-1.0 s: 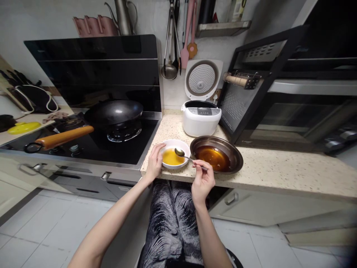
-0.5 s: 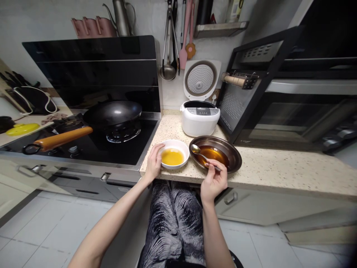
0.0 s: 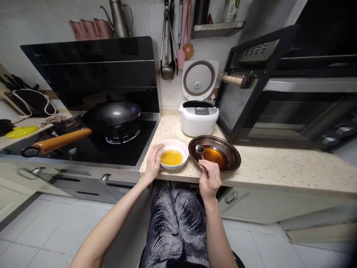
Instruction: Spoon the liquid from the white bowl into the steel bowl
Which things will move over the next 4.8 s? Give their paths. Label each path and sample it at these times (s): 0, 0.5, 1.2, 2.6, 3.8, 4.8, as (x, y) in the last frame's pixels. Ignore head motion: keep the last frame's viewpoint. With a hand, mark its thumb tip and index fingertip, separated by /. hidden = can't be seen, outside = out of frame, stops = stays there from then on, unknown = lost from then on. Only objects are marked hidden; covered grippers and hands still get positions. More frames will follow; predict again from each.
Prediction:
metal spoon: (202, 156) (202, 156) (182, 159) (182, 159) (201, 156) (182, 160)
right hand: (203, 167)/(198, 163) (203, 167)/(198, 163) (186, 165)/(182, 164) (192, 166)/(188, 166) (205, 168)/(198, 164) (185, 167)/(182, 168)

